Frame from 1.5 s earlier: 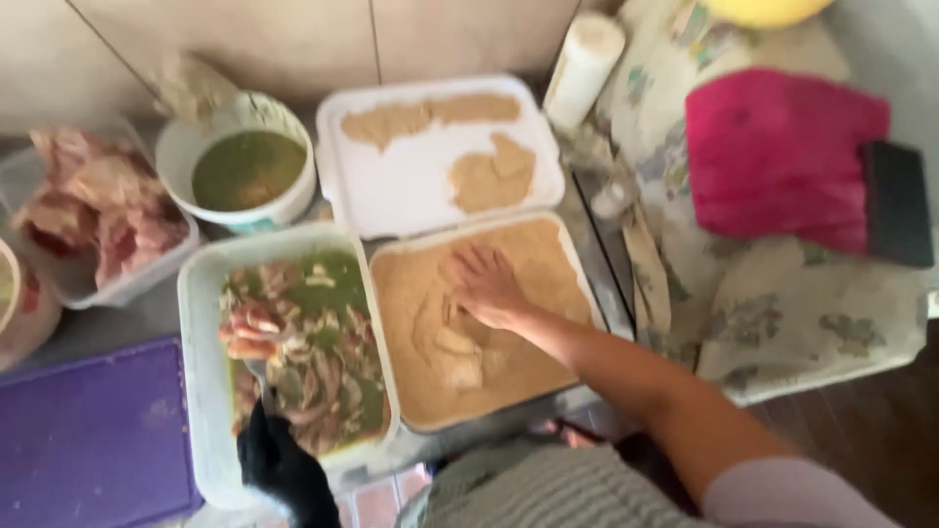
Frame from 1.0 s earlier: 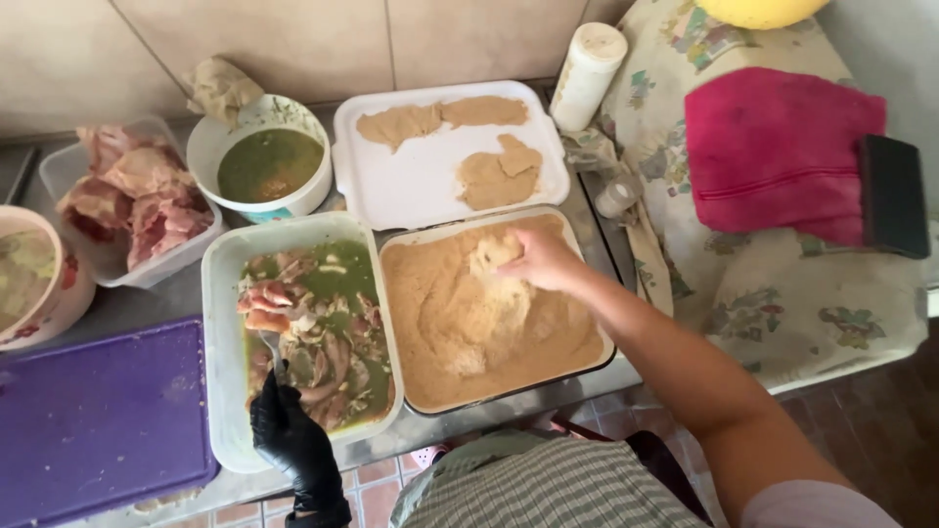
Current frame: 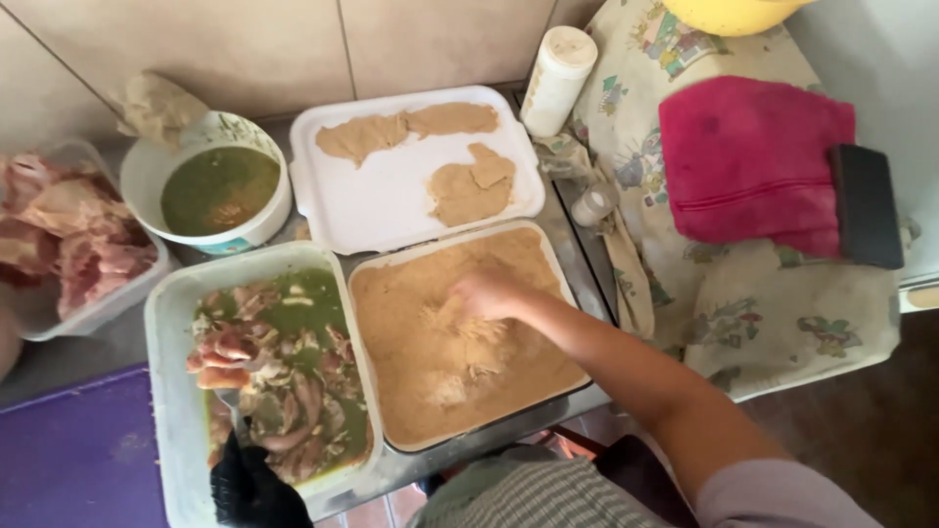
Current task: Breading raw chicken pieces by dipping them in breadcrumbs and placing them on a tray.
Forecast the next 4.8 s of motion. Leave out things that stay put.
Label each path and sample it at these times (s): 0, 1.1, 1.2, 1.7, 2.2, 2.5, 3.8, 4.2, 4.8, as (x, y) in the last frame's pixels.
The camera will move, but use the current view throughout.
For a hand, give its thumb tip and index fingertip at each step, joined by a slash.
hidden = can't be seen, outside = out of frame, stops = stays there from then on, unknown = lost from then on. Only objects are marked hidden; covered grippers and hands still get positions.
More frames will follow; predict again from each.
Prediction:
metal fork: (235, 415) (241, 418) (243, 420) (245, 415) (245, 412) (246, 411) hidden hidden (248, 431)
breaded chicken fillet: (472, 315) (465, 331) (465, 331) (465, 331) (481, 297) (471, 293) (457, 328) stops
large chicken piece: (229, 352) (233, 356) (234, 354) (240, 352) (239, 350) (241, 349) hidden hidden (238, 371)
right hand: (459, 315)/(448, 299) (434, 334)/(445, 279) (428, 336)/(439, 283) (473, 363)/(470, 352) (497, 305)/(481, 272) (487, 275)/(478, 254) (414, 249)/(408, 205) (423, 281)/(415, 228) (398, 342)/(398, 281)

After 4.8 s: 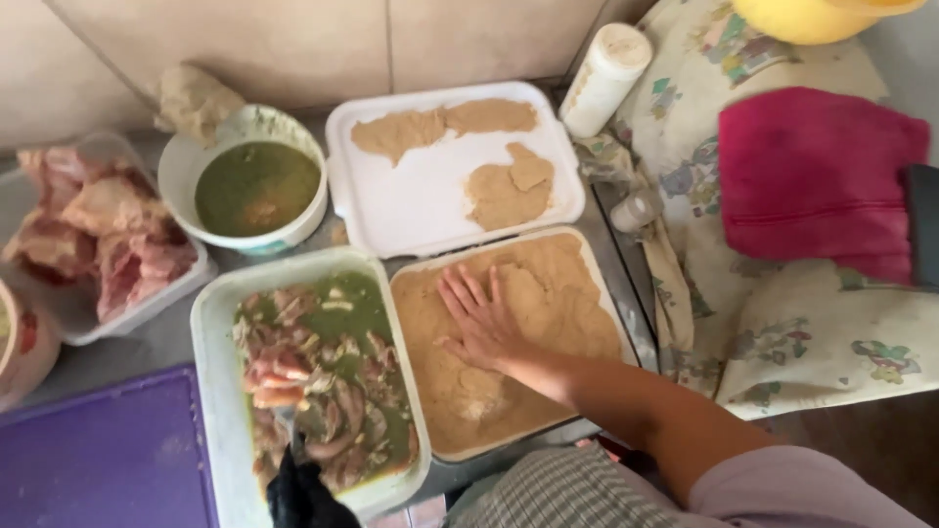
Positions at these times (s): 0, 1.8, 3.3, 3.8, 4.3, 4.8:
metal fork: (291, 430) (273, 413) hidden hidden hidden (357, 384)
breaded chicken fillet: (481, 334) (502, 281) (390, 86) (412, 123) (426, 116) (426, 116)
large chicken piece: (280, 368) (270, 353) hidden hidden hidden (373, 327)
right hand: (436, 341)/(439, 281) (508, 275)/(531, 271) (390, 67)/(407, 65) (429, 109)/(435, 104) (429, 189)/(425, 178) (486, 426)/(458, 372)

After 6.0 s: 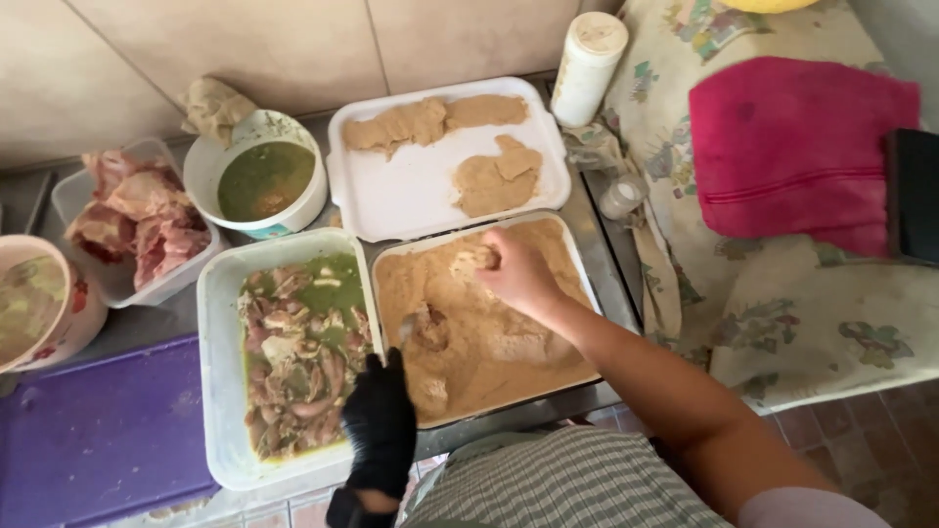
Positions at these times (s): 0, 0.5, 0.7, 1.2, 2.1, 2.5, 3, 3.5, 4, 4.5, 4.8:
metal fork: (402, 334) (326, 405) (326, 401) (323, 420) stops
left hand: (383, 380)/(391, 360) (324, 431)/(310, 431) (337, 413)/(318, 393) (522, 297)/(514, 255) (529, 318)/(507, 264) (445, 335)/(412, 288) (431, 348)/(408, 304) (477, 280)/(478, 248) (528, 293)/(531, 250) (535, 320)/(529, 269) (531, 341)/(518, 287)
right hand: (482, 273)/(493, 266) (512, 347)/(528, 282) (520, 311)/(517, 310) (537, 325)/(529, 298) (528, 271)/(527, 261) (480, 309)/(485, 279) (481, 392)/(490, 307) (484, 295)/(475, 282) (560, 351)/(547, 329) (563, 348)/(541, 334) (555, 344)/(541, 333)

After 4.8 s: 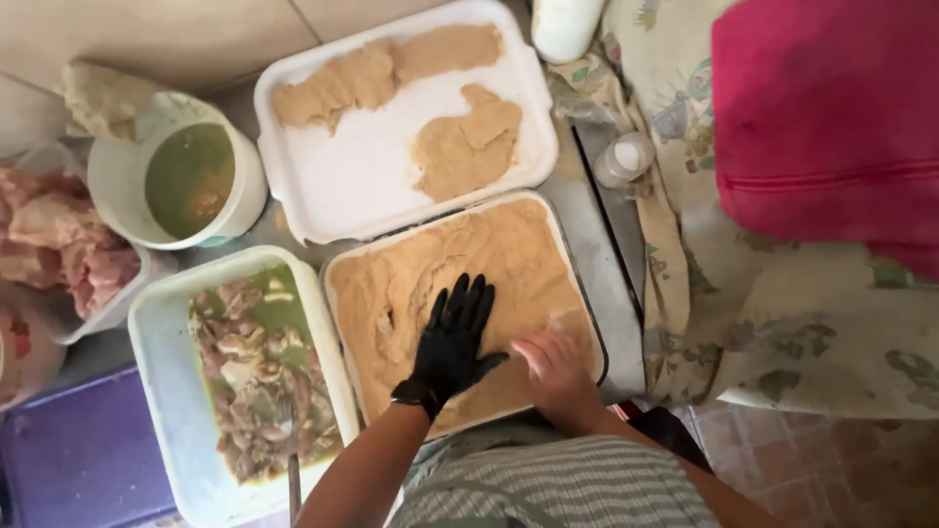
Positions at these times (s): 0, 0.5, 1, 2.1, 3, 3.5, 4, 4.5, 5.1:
large chicken piece: (445, 301) (460, 292) (467, 308) hidden hidden (449, 299) (456, 300) (444, 300) (444, 300)
left hand: (510, 351)/(492, 291) (436, 336)/(399, 284) (372, 379)/(356, 326) (514, 276)/(526, 239) (508, 331)/(500, 268) (501, 328)/(481, 269) (322, 342)/(285, 320) (288, 387)/(273, 346) (433, 281)/(433, 250)
right hand: (534, 360)/(518, 347) (465, 276)/(483, 261) (473, 315)/(464, 282) (549, 361)/(540, 337) (548, 360)/(524, 340) (513, 291)/(519, 279) (465, 308)/(472, 288) (461, 409)/(448, 336) (446, 279)/(446, 268)

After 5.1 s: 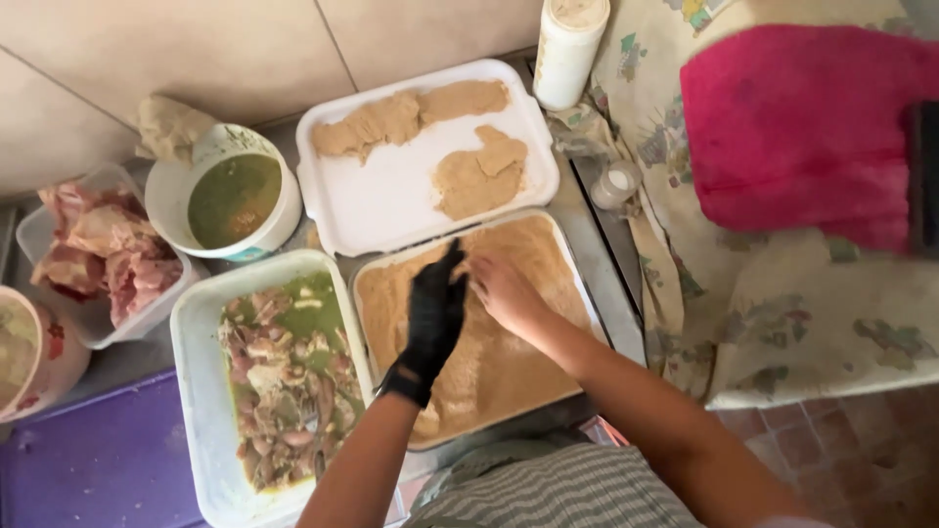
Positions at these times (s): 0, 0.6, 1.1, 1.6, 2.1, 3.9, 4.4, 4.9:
large chicken piece: (468, 315) (468, 315) (468, 315) (468, 315) (468, 315) (429, 157) (334, 106) (367, 118)
left hand: (459, 273)/(460, 246) (513, 282)/(513, 239) (525, 308)/(515, 254) (526, 318)/(509, 264) (513, 351)/(494, 288) unknown
right hand: (466, 281)/(465, 274) (554, 353)/(540, 341) (550, 350)/(539, 339) (548, 349)/(540, 339) (542, 348)/(536, 336) (426, 143)/(424, 120) (343, 93)/(348, 81) (400, 185)/(397, 178)

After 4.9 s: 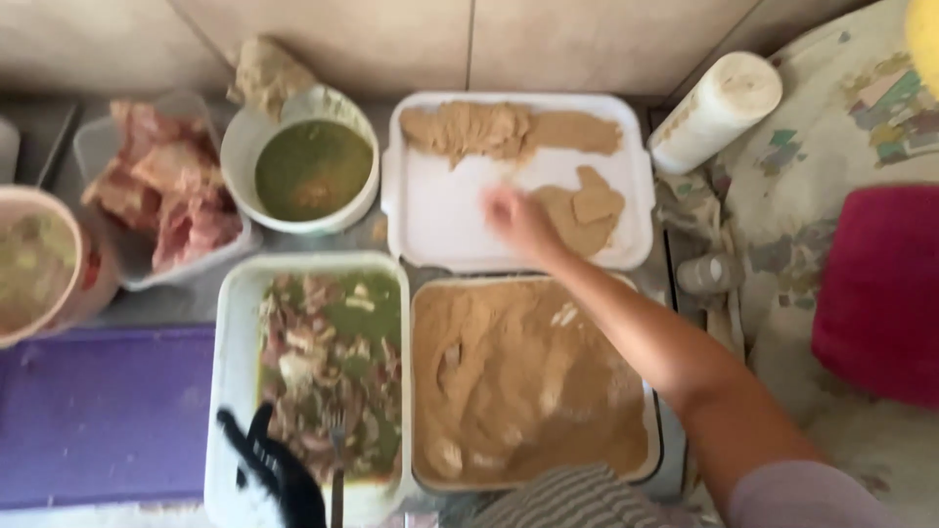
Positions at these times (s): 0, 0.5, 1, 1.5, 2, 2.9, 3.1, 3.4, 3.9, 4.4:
small chicken piece: (448, 364) (469, 373) (465, 456) outside outside outside outside outside hidden hidden
left hand: (276, 478)/(231, 455) (266, 470)/(215, 449) (270, 480)/(225, 453) (373, 444)/(343, 402) (455, 427)/(434, 390) (451, 424)/(431, 391) (477, 425)/(486, 395) (483, 411)/(486, 369) (518, 367)/(518, 330) (547, 381)/(550, 325)
right hand: (489, 218)/(487, 209) (459, 340)/(480, 350) (480, 379)/(484, 371) (515, 469)/(507, 453) (527, 392)/(503, 385) (537, 458)/(532, 437) (536, 454)/(552, 383) (553, 375)/(563, 344) (571, 381)/(554, 355) (592, 413)/(576, 399)

